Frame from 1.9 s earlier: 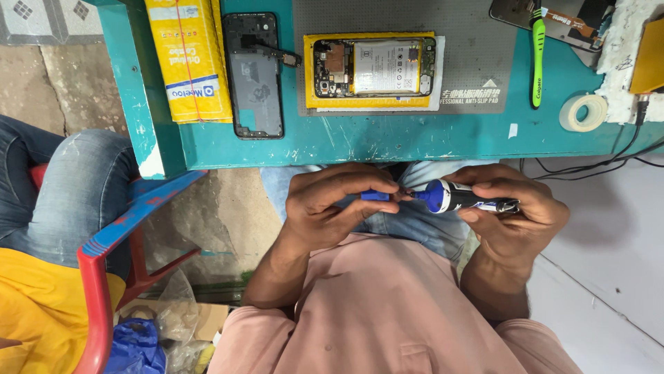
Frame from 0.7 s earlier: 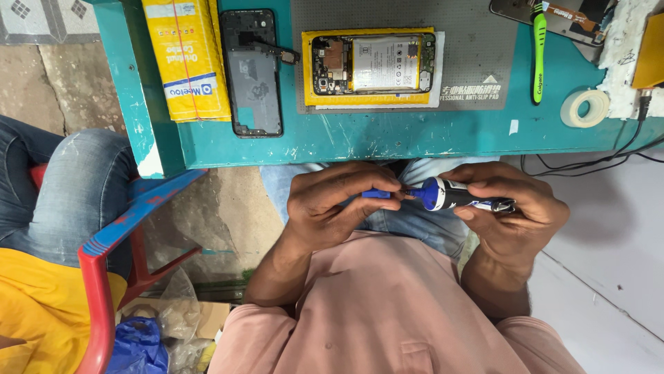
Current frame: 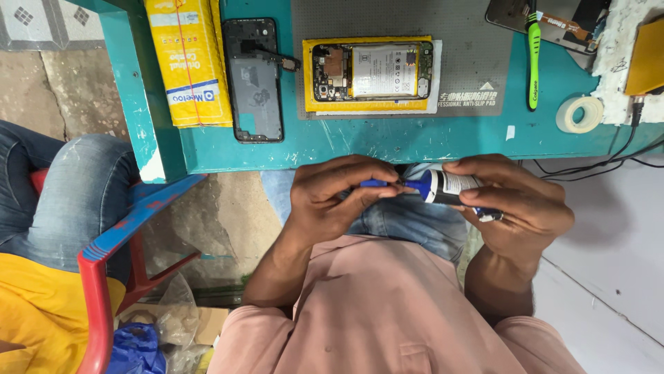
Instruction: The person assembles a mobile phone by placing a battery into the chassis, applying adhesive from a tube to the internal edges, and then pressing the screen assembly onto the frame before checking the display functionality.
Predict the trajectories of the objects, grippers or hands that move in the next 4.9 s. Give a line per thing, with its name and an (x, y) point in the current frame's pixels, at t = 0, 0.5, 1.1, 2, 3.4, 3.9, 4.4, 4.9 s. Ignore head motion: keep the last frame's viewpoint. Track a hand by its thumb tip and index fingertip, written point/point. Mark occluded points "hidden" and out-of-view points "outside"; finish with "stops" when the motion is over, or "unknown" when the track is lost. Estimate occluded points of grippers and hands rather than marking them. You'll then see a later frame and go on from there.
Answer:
black and blue adhesive tube: (456, 190) (462, 171) (468, 185) (461, 150) (432, 149) outside outside outside
small blue tube cap: (375, 184) (379, 168) (395, 181) hidden hidden hidden hidden hidden
left hand: (389, 187)/(390, 172) (394, 172)/(396, 154) (414, 194)/(412, 166) (397, 150)/(417, 136) (383, 174)/(390, 129) (314, 115)/(309, 104) (336, 117)/(304, 68) (338, 116)/(303, 66)
right hand: (445, 204)/(464, 188) (447, 183)/(472, 154) (442, 194)/(475, 167) (442, 156)/(460, 133) (436, 162)/(434, 130) (497, 3)/outside (515, 1)/outside (373, 126)/(372, 86)

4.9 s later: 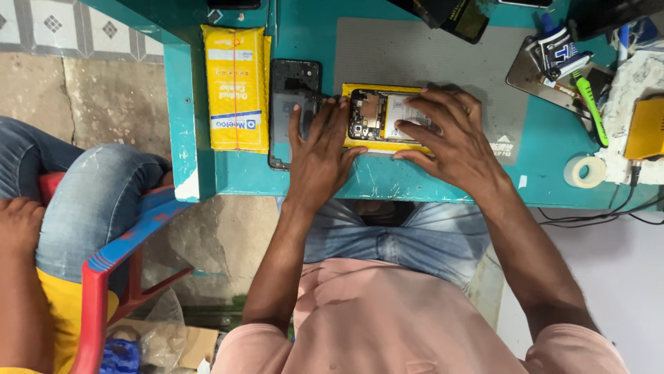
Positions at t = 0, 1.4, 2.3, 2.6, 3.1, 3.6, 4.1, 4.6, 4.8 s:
smartphone with open back and Meetoo screen film: (399, 116) (397, 117) (399, 117) (399, 117) (400, 113) (469, 96) (417, 176) (415, 166) (413, 164)
left hand: (366, 151)/(342, 104) (367, 152)/(346, 106) (366, 149)/(349, 107) (367, 149)/(348, 106) (366, 150)/(344, 106) (366, 156)/(339, 109) (358, 145)/(404, 161) (372, 143)/(387, 174) (373, 138)/(388, 172)
right hand: (397, 164)/(402, 129) (382, 159)/(387, 112) (385, 158)/(388, 105) (406, 154)/(394, 115) (402, 146)/(393, 113) (520, 107)/(455, 81) (462, 175)/(398, 162) (454, 165)/(400, 154) (452, 160)/(399, 151)

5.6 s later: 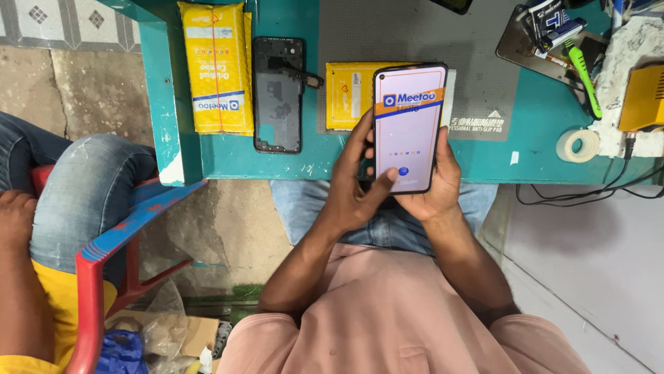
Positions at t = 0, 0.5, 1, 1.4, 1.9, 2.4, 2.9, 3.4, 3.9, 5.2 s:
smartphone with open back and Meetoo screen film: (408, 129) (408, 129) (410, 128) (412, 129) (418, 126) (412, 122) (409, 123) (410, 127) (412, 129) (356, 164)
left hand: (396, 171)/(373, 113) (402, 176)/(370, 110) (400, 177)/(373, 110) (327, 138)/(335, 113) (328, 165)/(337, 150) (278, 207)/(274, 203) (306, 229)/(320, 208) (415, 187)/(360, 136) (413, 191)/(362, 142) (316, 175)/(347, 156)
right hand: (451, 130)/(393, 115) (451, 133)/(393, 116) (453, 132)/(395, 115) (455, 130)/(394, 111) (461, 128)/(399, 112) (457, 122)/(394, 104) (455, 124)/(391, 109) (452, 133)/(398, 117) (454, 135)/(398, 119) (405, 150)/(343, 149)

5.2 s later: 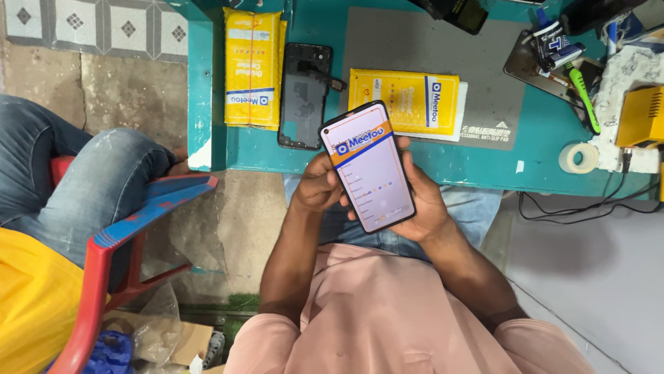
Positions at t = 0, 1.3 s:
smartphone with open back and Meetoo screen film: (368, 167) (266, 185)
left hand: (330, 177)/(358, 162) (248, 217)/(240, 151)
right hand: (416, 153)/(358, 151) (351, 173)/(315, 189)

